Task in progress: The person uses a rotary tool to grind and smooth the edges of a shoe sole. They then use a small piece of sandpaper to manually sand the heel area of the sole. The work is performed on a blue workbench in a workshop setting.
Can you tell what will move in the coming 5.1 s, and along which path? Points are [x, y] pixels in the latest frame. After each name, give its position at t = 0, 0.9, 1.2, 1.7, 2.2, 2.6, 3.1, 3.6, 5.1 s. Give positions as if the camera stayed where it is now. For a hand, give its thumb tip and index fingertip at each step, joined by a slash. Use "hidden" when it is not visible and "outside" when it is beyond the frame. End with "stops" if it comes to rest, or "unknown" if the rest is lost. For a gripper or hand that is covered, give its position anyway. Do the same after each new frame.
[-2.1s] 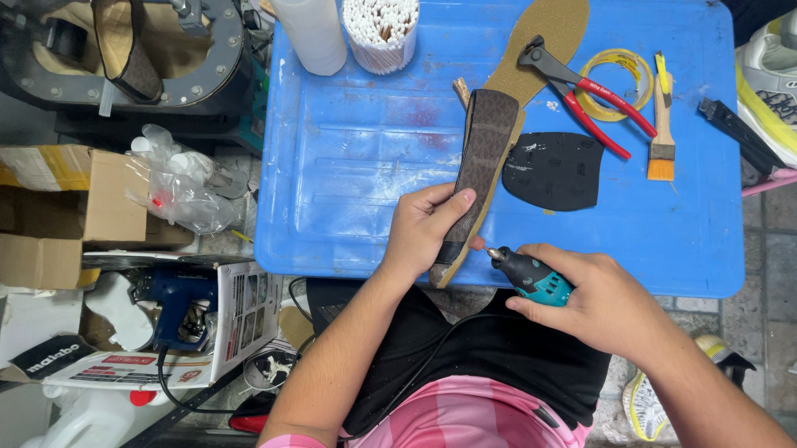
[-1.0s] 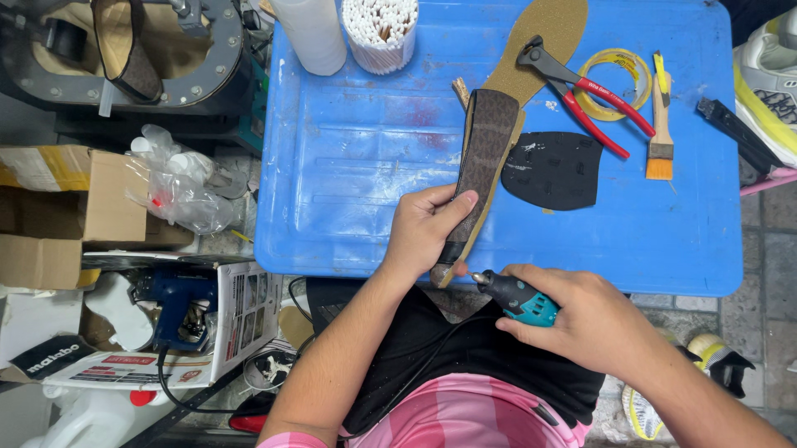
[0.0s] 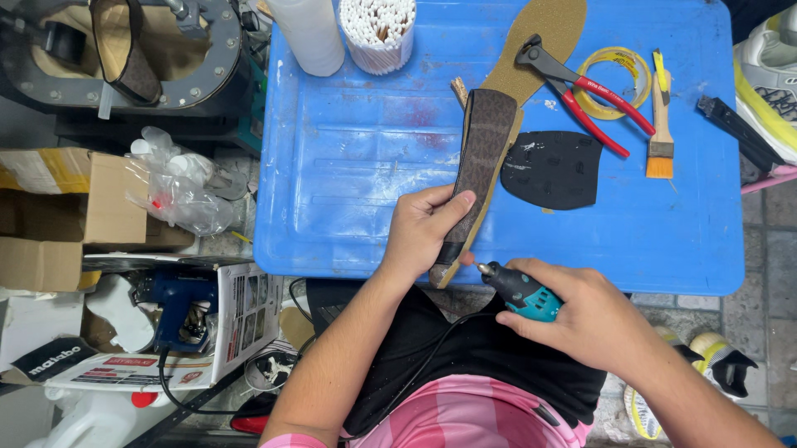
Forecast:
brown flat shoe with tan sole: [477, 183] [477, 182] [478, 182] [478, 184] [478, 183] [478, 182] [477, 181] [490, 182] [499, 196]
teal and black rotary tool: [526, 294] [534, 282] [526, 299] [541, 273] [536, 284] [528, 294] [509, 321] [536, 346] [550, 320]
left hand: [470, 195]/[482, 197] [469, 197]/[482, 194] [467, 198]/[479, 199] [471, 197]/[484, 200] [469, 196]/[482, 196] [466, 198]/[479, 201] [466, 196]/[475, 192] [477, 234]/[473, 240] [512, 222]/[505, 238]
right hand: [499, 322]/[503, 269] [503, 309]/[507, 256] [505, 328]/[504, 268] [508, 297]/[516, 248] [507, 311]/[512, 257] [500, 322]/[504, 263] [490, 347]/[495, 293] [507, 356]/[523, 314] [514, 339]/[533, 285]

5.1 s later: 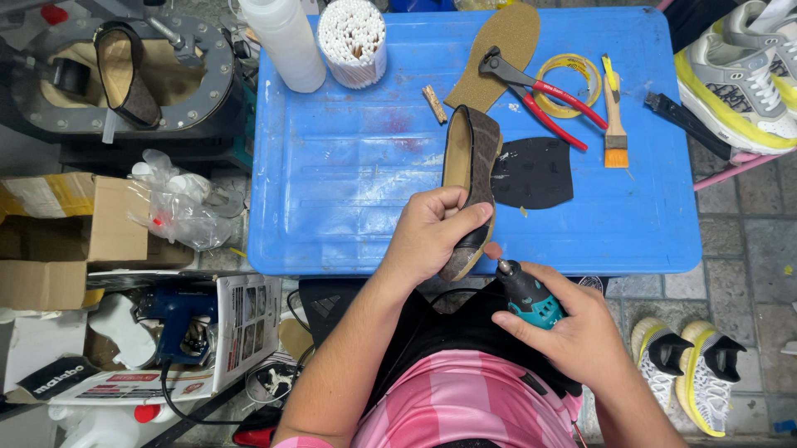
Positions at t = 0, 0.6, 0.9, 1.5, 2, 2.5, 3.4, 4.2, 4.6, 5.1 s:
brown flat shoe with tan sole: [473, 187] [475, 188] [476, 187] [475, 187] [475, 187] [475, 186] [454, 189] [413, 296] [417, 306] [422, 288]
teal and black rotary tool: [532, 299] [527, 308] [521, 311] [514, 315] [518, 309] [511, 313] [587, 292] [526, 294] [512, 283] [520, 283]
left hand: [486, 209]/[482, 224] [485, 211]/[478, 230] [483, 213]/[476, 231] [481, 209]/[475, 227] [483, 208]/[472, 231] [478, 211]/[471, 228] [431, 193]/[458, 151] [423, 325]/[416, 284] [428, 344]/[399, 310] [458, 327]/[434, 254]
right hand: [500, 320]/[513, 269] [495, 331]/[510, 278] [492, 335]/[503, 282] [487, 340]/[496, 285] [488, 331]/[500, 278] [483, 337]/[494, 283] [554, 309]/[568, 255] [502, 323]/[499, 274] [489, 314]/[484, 266] [495, 319]/[485, 270]

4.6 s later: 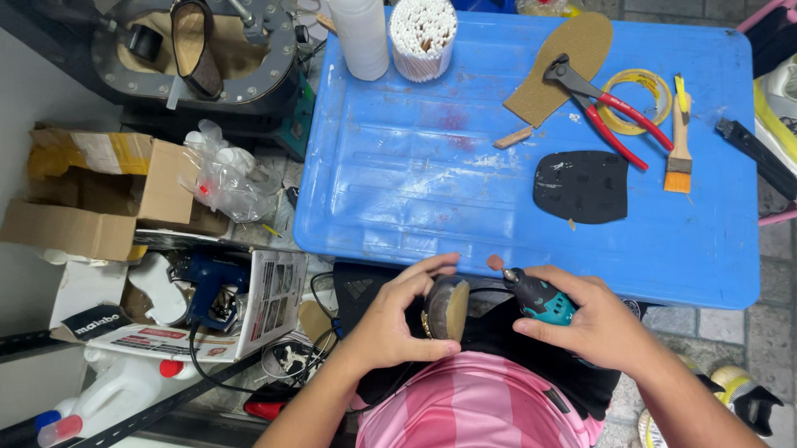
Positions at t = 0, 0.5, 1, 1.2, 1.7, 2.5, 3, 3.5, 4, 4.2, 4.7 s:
brown flat shoe with tan sole: [446, 310] [452, 293] [453, 295] [452, 294] [452, 294] [456, 284] [454, 284] [455, 284] [454, 285] [454, 286] [452, 292]
teal and black rotary tool: [544, 301] [554, 302] [538, 299] [538, 299] [534, 305] [547, 293] [539, 305] [544, 291] [536, 309] [540, 301] [563, 299]
left hand: [454, 349]/[427, 311] [484, 337]/[468, 260] [479, 338]/[473, 266] [479, 337]/[471, 268] [476, 338]/[471, 268] [473, 329]/[480, 264] [472, 328]/[477, 266] [470, 329]/[478, 267] [469, 329]/[478, 269] [471, 329]/[479, 268] [474, 313]/[487, 264]
right hand: [517, 329]/[517, 279] [524, 334]/[518, 283] [511, 333]/[502, 283] [510, 334]/[500, 283] [506, 341]/[495, 289] [518, 327]/[514, 271] [511, 340]/[505, 281] [513, 326]/[511, 268] [511, 345]/[504, 287] [515, 335]/[508, 273] [535, 327]/[538, 272]

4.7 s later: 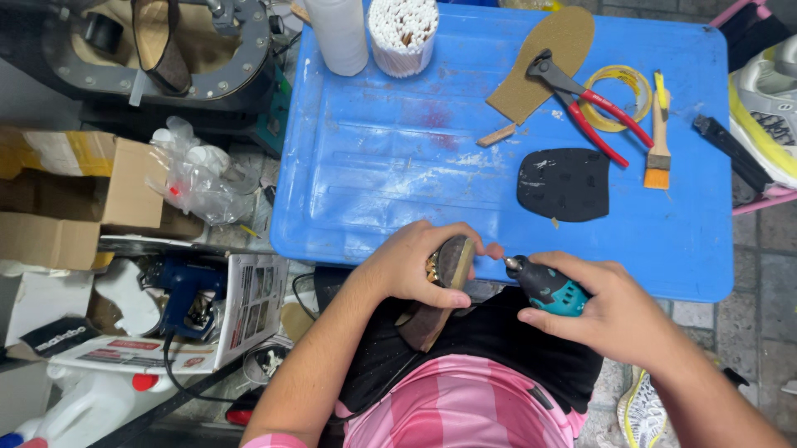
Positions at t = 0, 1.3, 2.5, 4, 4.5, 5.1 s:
teal and black rotary tool: [553, 290] [537, 301] [547, 283] [541, 291] [537, 298] [541, 286]
left hand: [464, 306]/[476, 256] [472, 312]/[478, 261] [471, 311]/[484, 260] [470, 310]/[476, 259] [467, 318]/[475, 259] [464, 324]/[477, 257]
right hand: [525, 319]/[527, 264] [507, 330]/[510, 275] [517, 311]/[520, 257] [514, 322]/[512, 267] [514, 330]/[507, 269] [513, 316]/[514, 260]

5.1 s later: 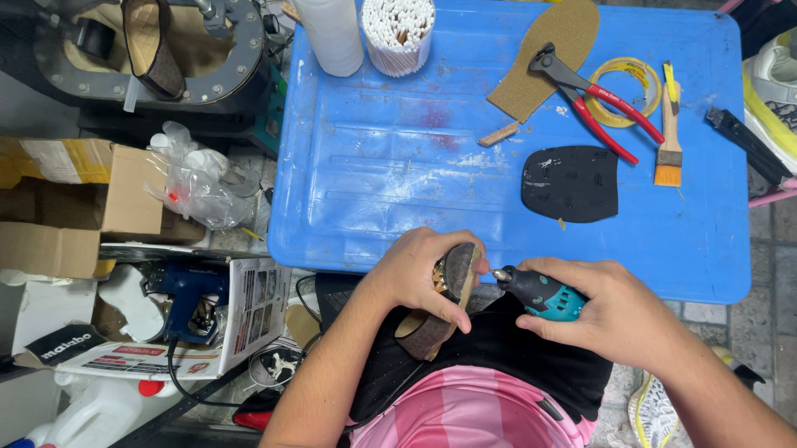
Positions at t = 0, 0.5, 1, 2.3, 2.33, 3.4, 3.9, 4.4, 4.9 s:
teal and black rotary tool: [547, 296] [547, 303] [539, 311] [541, 314] [540, 318] [539, 319] [551, 293] [547, 295] [543, 320]
right hand: [517, 328]/[518, 269] [518, 335]/[516, 273] [517, 345]/[510, 284] [521, 349]/[507, 288] [521, 352]/[507, 291] [517, 354]/[502, 293] [519, 324]/[519, 275] [511, 326]/[509, 277] [520, 358]/[507, 304]

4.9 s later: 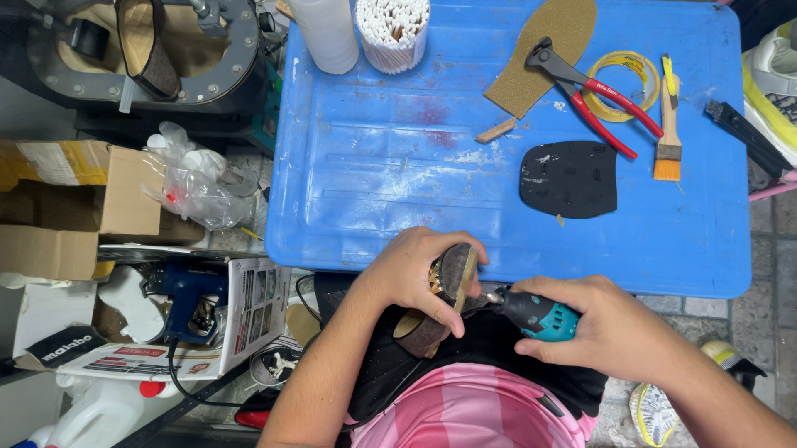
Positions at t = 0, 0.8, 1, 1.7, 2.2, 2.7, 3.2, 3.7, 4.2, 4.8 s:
brown flat shoe with tan sole: [443, 296] [444, 296] [444, 297] [444, 296] [444, 296] [444, 296] [445, 296] [467, 294] [472, 301] [472, 290]
teal and black rotary tool: [542, 316] [537, 319] [546, 304] [541, 308] [543, 306] [541, 310] [541, 325] [564, 306] [543, 327] [563, 326]
left hand: [461, 338]/[480, 266] [456, 342]/[483, 263] [457, 343]/[481, 260] [455, 342]/[481, 260] [455, 342]/[481, 260] [454, 343]/[482, 261] [454, 340]/[483, 262] [463, 292]/[502, 245] [436, 217]/[507, 250] [435, 244]/[492, 229]
right hand: [519, 355]/[505, 300] [512, 355]/[501, 292] [515, 339]/[510, 277] [516, 344]/[508, 280] [514, 340]/[508, 278] [515, 345]/[504, 285] [523, 361]/[506, 302] [550, 315]/[534, 279] [547, 332]/[520, 296] [579, 333]/[543, 297]

